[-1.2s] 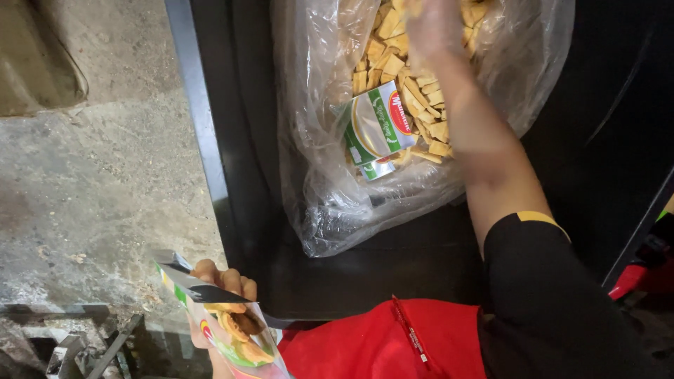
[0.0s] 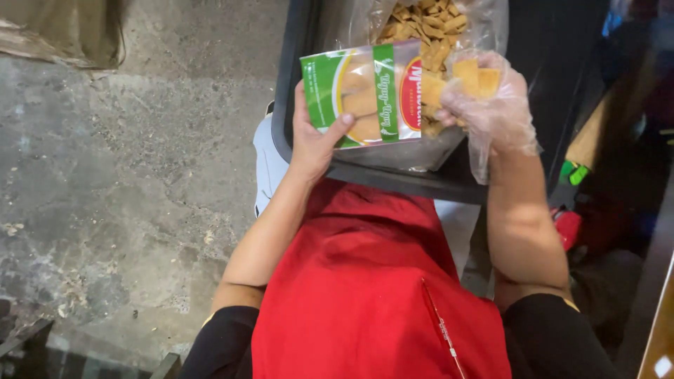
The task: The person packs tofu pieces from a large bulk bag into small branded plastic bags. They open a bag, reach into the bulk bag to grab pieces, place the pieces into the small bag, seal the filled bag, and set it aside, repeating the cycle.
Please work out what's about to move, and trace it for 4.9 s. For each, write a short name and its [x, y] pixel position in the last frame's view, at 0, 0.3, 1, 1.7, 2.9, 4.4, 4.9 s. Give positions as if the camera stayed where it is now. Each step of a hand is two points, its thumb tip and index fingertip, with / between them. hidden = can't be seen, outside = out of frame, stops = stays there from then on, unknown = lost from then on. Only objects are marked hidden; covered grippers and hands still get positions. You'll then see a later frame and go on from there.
green and clear branded pouch: [361, 96] [375, 103] [383, 107] [383, 107] [364, 92] [365, 98] [374, 106]
handful of yellow tofu pieces: [463, 84] [468, 90] [467, 98] [454, 95] [452, 106] [444, 108] [450, 100]
left hand: [351, 115]/[322, 77] [363, 120]/[337, 77] [365, 120]/[345, 78] [367, 126]/[346, 81] [357, 115]/[328, 71] [361, 117]/[330, 75] [367, 126]/[339, 79]
right hand: [445, 92]/[458, 63] [453, 97]/[464, 77] [455, 102]/[457, 92] [433, 98]/[440, 84] [451, 101]/[461, 97] [436, 110]/[443, 106] [420, 120]/[417, 130]

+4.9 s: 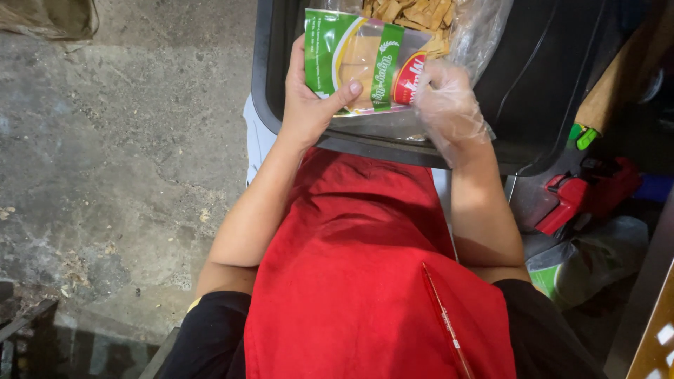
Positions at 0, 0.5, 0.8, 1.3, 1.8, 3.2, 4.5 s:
left hand: [359, 86]/[328, 33] [355, 84]/[322, 31] [355, 84]/[321, 31] [363, 92]/[328, 32] [363, 93]/[332, 35] [366, 99]/[331, 36] [368, 101]/[338, 41]
right hand: [417, 77]/[414, 88] [482, 39]/[497, 32] [459, 46]/[477, 43] [430, 71]/[429, 56] [408, 71]/[401, 45] [408, 87]/[411, 62] [407, 89]/[412, 73]

